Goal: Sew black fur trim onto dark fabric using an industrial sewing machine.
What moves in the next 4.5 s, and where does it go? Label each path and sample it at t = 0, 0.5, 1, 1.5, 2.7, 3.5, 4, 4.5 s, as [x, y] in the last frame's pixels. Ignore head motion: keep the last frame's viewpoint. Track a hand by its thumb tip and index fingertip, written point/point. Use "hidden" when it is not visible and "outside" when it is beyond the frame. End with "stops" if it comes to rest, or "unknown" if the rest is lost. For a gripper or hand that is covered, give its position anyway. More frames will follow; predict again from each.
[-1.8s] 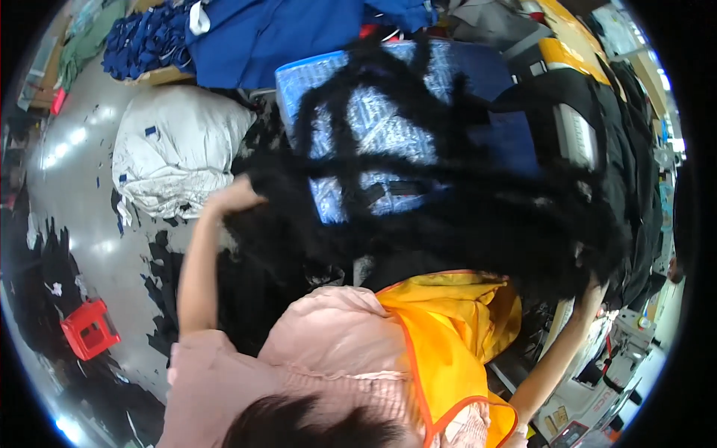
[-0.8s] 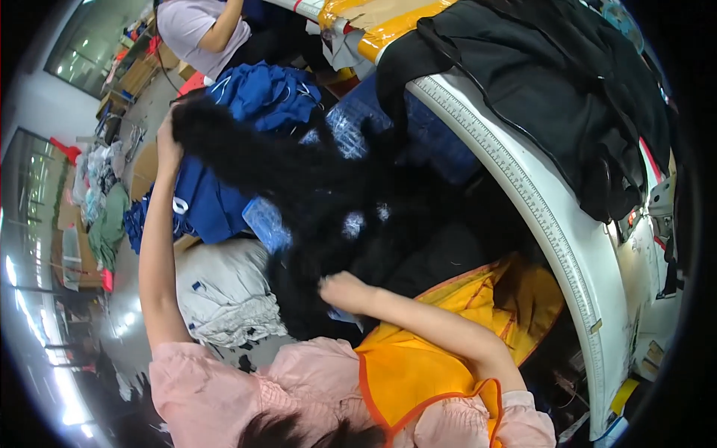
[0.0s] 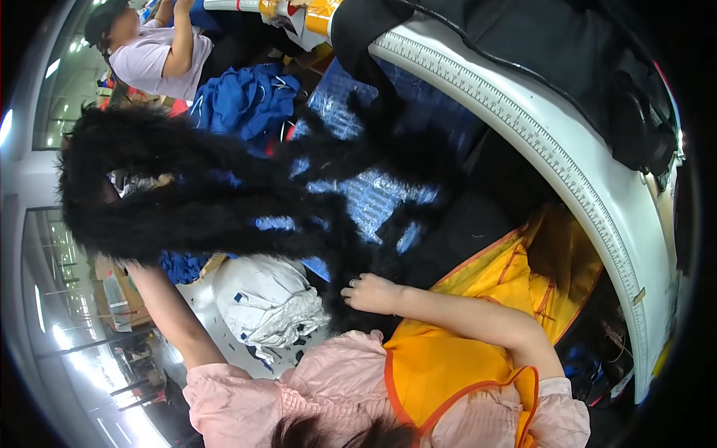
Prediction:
black fur trim strip: [224, 202] [240, 201] [345, 182] [334, 176] [550, 250] [447, 277] [582, 362] [611, 346]
left hand: [151, 194]/[149, 175] [137, 224]/[136, 206] [327, 196]/[330, 180] [253, 115]/[252, 102] [270, 111]/[274, 96] [222, 134]/[226, 126] [606, 318]/[624, 320] [637, 155]/[647, 152]
right hand: [359, 303]/[357, 299] [348, 219]/[337, 210] [389, 165]/[395, 143] [415, 189]/[407, 161] unknown

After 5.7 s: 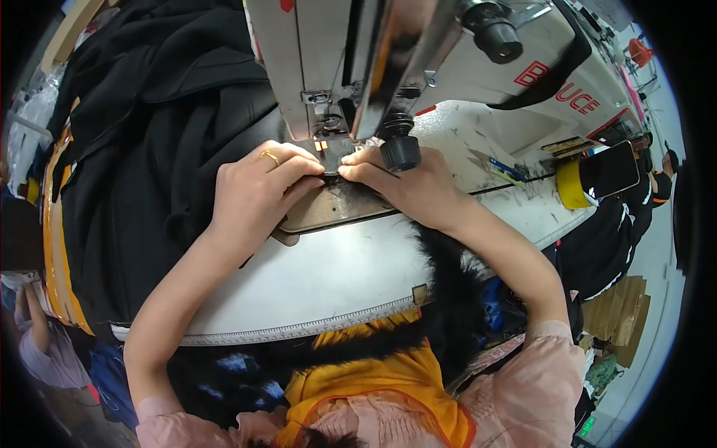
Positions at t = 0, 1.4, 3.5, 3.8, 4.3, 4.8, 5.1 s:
black fur trim strip: [454, 291] [453, 298] [373, 273] [365, 277] [341, 303] [328, 297] [322, 295]
black fabric garment: [157, 157] [154, 163] [155, 155] [145, 164] [145, 192] [158, 170] [151, 145]
left hand: [315, 180]/[315, 167] [305, 198]/[301, 189] [297, 161]/[297, 148] [292, 157]/[284, 127] [289, 206]/[307, 173] [289, 197]/[297, 173] [290, 200]/[304, 171]
right hand: [372, 178]/[352, 169] [375, 194]/[365, 168] [369, 150]/[378, 153] [361, 150]/[368, 142] [355, 182]/[332, 174] [364, 173]/[324, 163] [351, 185]/[346, 166]

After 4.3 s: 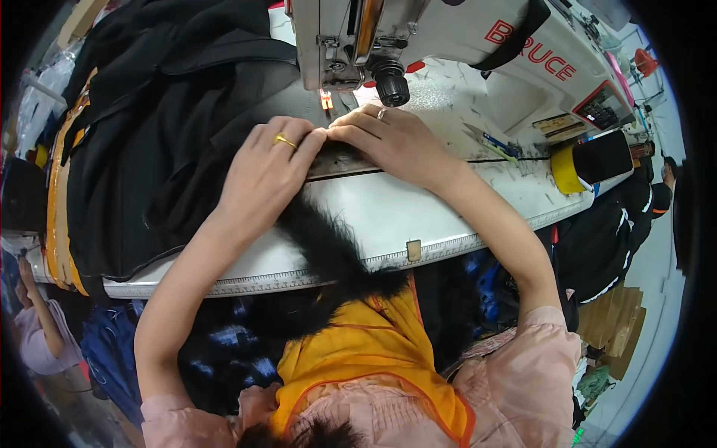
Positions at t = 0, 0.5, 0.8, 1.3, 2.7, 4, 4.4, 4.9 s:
black fur trim strip: [336, 258] [324, 250] [318, 248] [325, 245] [315, 228] [312, 248] [313, 233] [319, 235]
black fabric garment: [162, 134] [177, 118] [173, 96] [182, 96] [173, 87] [166, 98] [174, 83] [174, 93]
left hand: [293, 160]/[312, 130] [294, 153]/[304, 130] [295, 157]/[310, 130] [287, 171]/[296, 138] [301, 136]/[315, 124] [290, 142]/[297, 131] [302, 131]/[312, 119] [305, 117]/[317, 108]
right hand: [356, 144]/[335, 134] [365, 139]/[329, 125] [352, 148]/[349, 132] [350, 144]/[331, 134] [395, 128]/[406, 130] [375, 138]/[341, 123] [398, 125]/[381, 111] [401, 115]/[386, 101]

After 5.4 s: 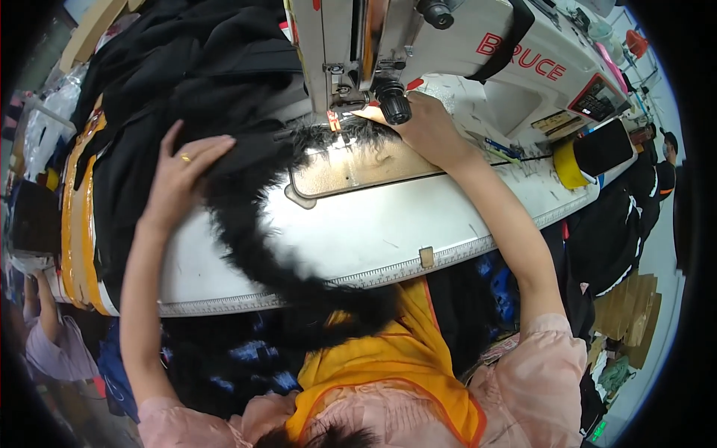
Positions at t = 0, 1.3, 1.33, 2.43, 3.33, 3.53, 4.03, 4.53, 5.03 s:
black fur trim strip: [252, 252] [290, 244] [293, 245] [304, 261] [311, 234] [311, 234] [323, 231] [312, 238] [301, 224]
black fabric garment: [190, 101] [183, 118] [183, 118] [201, 138] [196, 115] [194, 114] [194, 116] [195, 117] [201, 105]
left hand: [204, 168]/[228, 144] [212, 183]/[235, 150] [219, 187]/[242, 153] [322, 188]/[318, 176] [311, 146]/[324, 133] [315, 144]/[323, 133] [308, 137]/[310, 126] [314, 157]/[316, 143] [311, 147]/[321, 133]
right hand: [388, 120]/[368, 110] [413, 134]/[380, 125] [422, 138]/[388, 128] [384, 161]/[352, 148] [413, 122]/[416, 118] [411, 127]/[410, 121] [408, 113]/[403, 103] [389, 156]/[364, 134] [403, 131]/[403, 134]

